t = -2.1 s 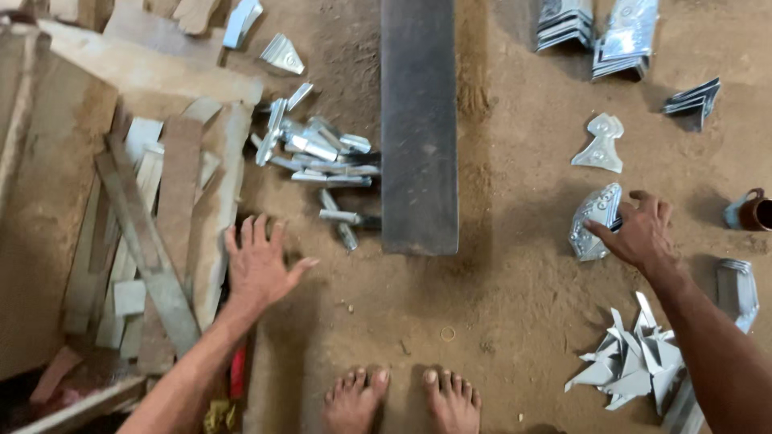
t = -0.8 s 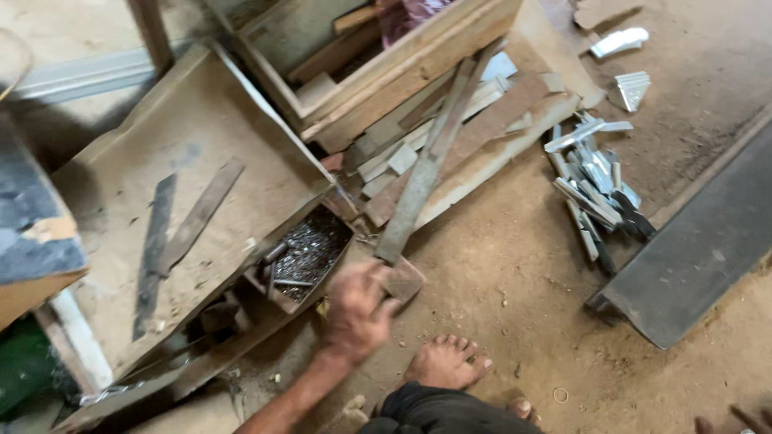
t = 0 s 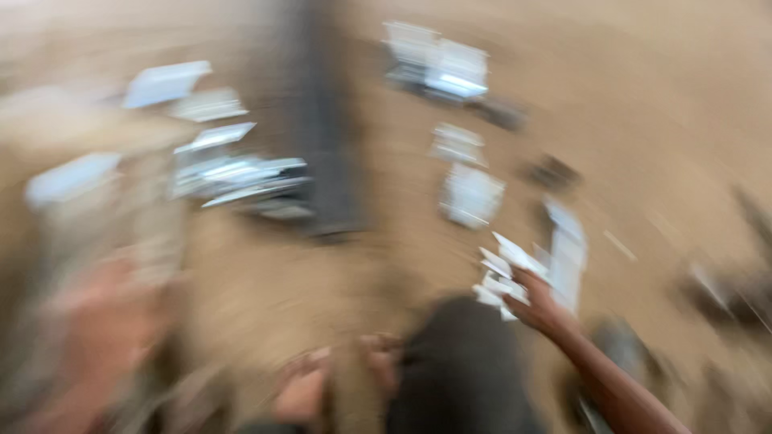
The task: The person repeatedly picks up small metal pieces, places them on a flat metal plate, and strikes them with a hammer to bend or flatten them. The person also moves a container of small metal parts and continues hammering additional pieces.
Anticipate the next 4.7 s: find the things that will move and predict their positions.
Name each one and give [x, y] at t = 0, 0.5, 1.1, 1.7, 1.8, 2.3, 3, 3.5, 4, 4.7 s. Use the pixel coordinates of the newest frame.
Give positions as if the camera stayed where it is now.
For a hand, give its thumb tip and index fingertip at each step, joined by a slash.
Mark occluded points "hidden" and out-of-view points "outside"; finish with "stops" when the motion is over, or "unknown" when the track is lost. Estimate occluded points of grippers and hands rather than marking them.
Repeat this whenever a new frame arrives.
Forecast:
rusty metal box of rivets: hidden outside outside outside outside [564, 226] [436, 234] [448, 214] stops
bunch of rusty iron tools with ring: hidden hidden hidden hidden hidden hidden hidden hidden [398, 267] [517, 232]
right hand: [486, 296]/[491, 281] [615, 395]/[640, 391] [758, 301]/outside [737, 294]/outside [725, 290]/outside [497, 262]/[539, 230] [431, 274]/[439, 261] [406, 274]/[428, 239] [403, 274]/[425, 240] [524, 217]/[535, 200]

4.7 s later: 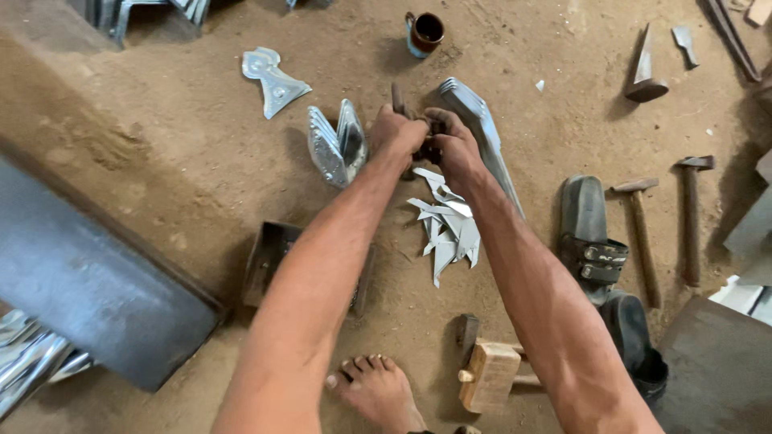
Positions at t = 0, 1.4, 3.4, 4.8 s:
bunch of rusty iron tools with ring: [419, 130] [431, 120] stops
bunch of short iron punches: hidden [368, 217] [394, 154] [394, 154]
left hand: [433, 115]/[406, 103] [357, 236]/[360, 202] outside/[49, 424] [60, 318]/[61, 308]
right hand: [412, 136]/[414, 96] [361, 233]/[343, 207] [416, 334]/[414, 319] [320, 250]/[308, 238]

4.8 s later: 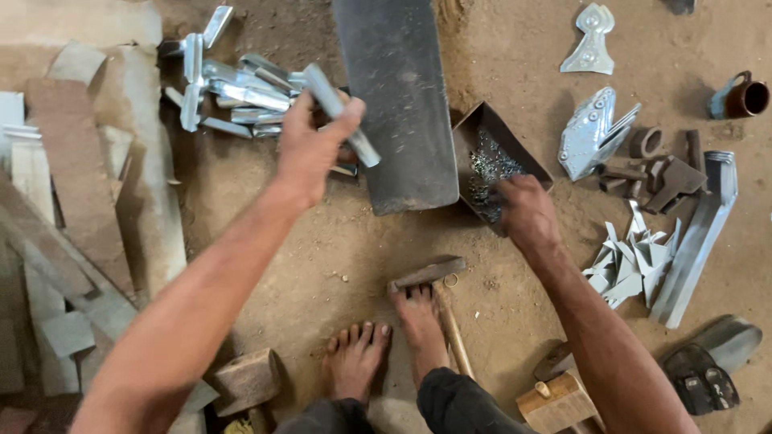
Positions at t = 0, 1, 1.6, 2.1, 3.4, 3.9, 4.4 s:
wooden-handled hammer: [444, 307] [444, 307] [447, 305] [483, 257] [507, 270] [531, 267] [477, 310]
shiny bent metal bracket: [341, 115] [354, 124] [357, 129] [359, 130] [361, 132] [361, 131] [369, 133]
left hand: [355, 106]/[346, 98] [374, 118]/[360, 108] [375, 127]/[366, 117] [378, 130]/[365, 117] [381, 128]/[365, 129] [380, 129]/[363, 118] [400, 143]/[376, 130]
right hand: [500, 204]/[499, 188] [409, 201]/[406, 194] [455, 328]/[467, 327] [496, 317]/[512, 329] [486, 284]/[496, 291] [489, 290]/[490, 291] [484, 318]/[494, 320]

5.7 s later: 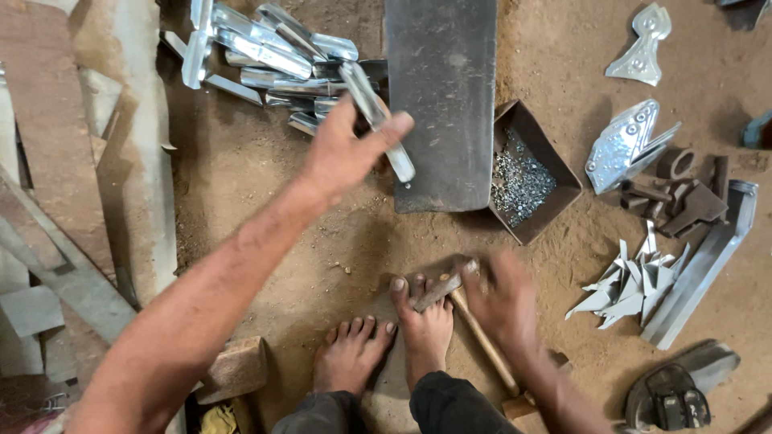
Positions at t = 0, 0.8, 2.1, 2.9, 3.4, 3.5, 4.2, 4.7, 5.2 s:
wooden-handled hammer: [468, 316] [481, 258] [572, 306] [471, 303] [472, 313] [472, 313] [496, 290] [473, 223] [495, 232]
shiny bent metal bracket: [376, 122] [388, 133] [385, 116] [343, 261] stops
shiny bent metal bracket: [197, 42] [197, 42] [197, 42] outside [347, 91] [361, 102] [381, 120] stops
left hand: [403, 118]/[380, 122] [418, 134]/[391, 137] [416, 115]/[393, 114] [245, 65]/[229, 46] [392, 110]/[352, 63] [410, 105]/[374, 72] [406, 120]/[393, 119] [412, 123]/[389, 128] [407, 117]/[391, 127]
right hand: [454, 267]/[465, 254] [495, 295]/[503, 296] [477, 267]/[489, 253] [486, 293]/[483, 294] [426, 204]/[426, 190] [439, 215]/[444, 195] [493, 328]/[499, 322] [493, 283]/[501, 284] [498, 279]/[504, 284]

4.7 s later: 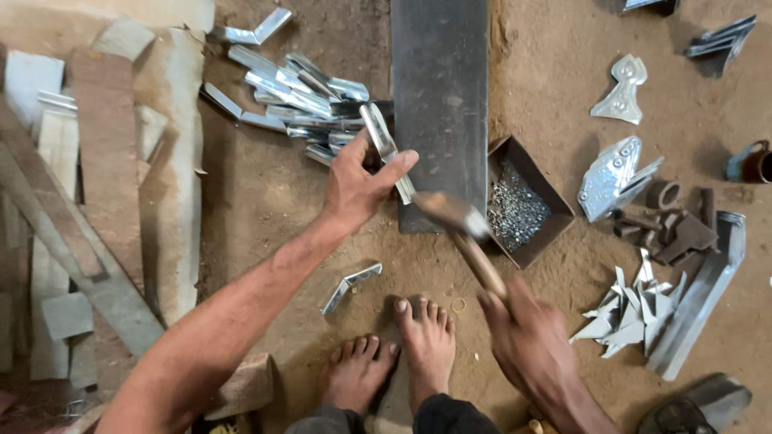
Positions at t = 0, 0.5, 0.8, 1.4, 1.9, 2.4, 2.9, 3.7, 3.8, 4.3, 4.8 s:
wooden-handled hammer: [470, 247] [491, 254] [489, 263] [468, 244] [557, 333] [464, 349] [463, 336] [473, 328] [491, 323] [478, 260] [509, 293]
shiny bent metal bracket: [387, 151] [386, 152] [388, 153] [388, 155] [382, 144] [411, 175] [394, 165] [393, 161] [394, 162] [392, 163] [384, 150]
left hand: [414, 155]/[394, 160] [409, 150]/[395, 159] [409, 154]/[392, 163] [412, 156]/[391, 162] [411, 145]/[394, 147] [416, 184]/[409, 168] [412, 175]/[393, 166] [413, 161]/[397, 164] [413, 164]/[397, 166] [415, 162]/[398, 167] [416, 146]/[392, 151]
right hand: [491, 306]/[499, 308] [496, 301]/[501, 307] [491, 302]/[495, 296] [482, 298]/[494, 307] [477, 299]/[483, 296] [497, 339]/[496, 332] [470, 293]/[469, 288] [474, 352]/[483, 351] [483, 352]/[491, 346] [489, 310]/[499, 305] [498, 313]/[509, 298]

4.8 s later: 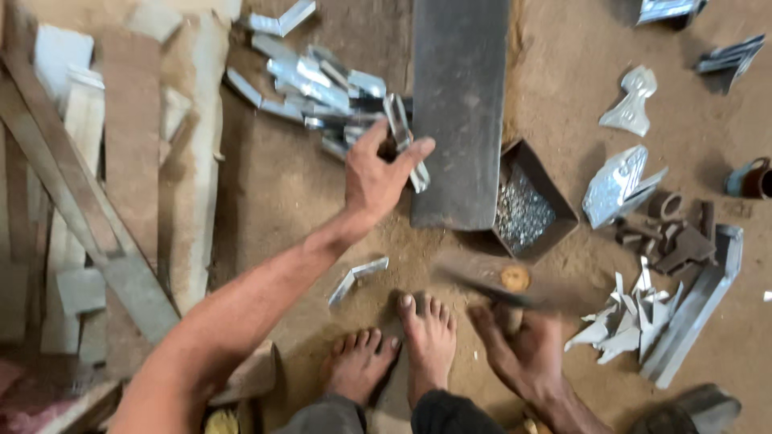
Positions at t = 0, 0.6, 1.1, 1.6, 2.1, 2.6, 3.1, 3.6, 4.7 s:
wooden-handled hammer: [513, 293] [462, 319] [468, 334] [476, 340] [475, 331] [475, 250] [477, 262] [460, 250] [475, 319]
shiny bent metal bracket: [405, 142] [385, 185] [350, 254] stops
shiny bent metal bracket: [262, 102] [262, 102] [260, 108] [394, 125] [408, 154] [411, 153] [408, 155] [409, 150] [400, 149]
left hand: [429, 143]/[405, 147] [406, 180]/[400, 191] [274, 125]/[274, 101] [412, 116]/[404, 127] [430, 151]/[413, 143] [430, 150]/[410, 145] [427, 150]/[412, 140] [433, 150]/[411, 134] [416, 139]/[401, 134]
right hand: [500, 312]/[512, 299] [497, 338]/[499, 331] [489, 320]/[488, 320] [437, 230]/[434, 217] [468, 349]/[479, 347] [490, 303]/[499, 305] [487, 293]/[503, 288] [469, 300]/[484, 309] [448, 258]/[455, 238]

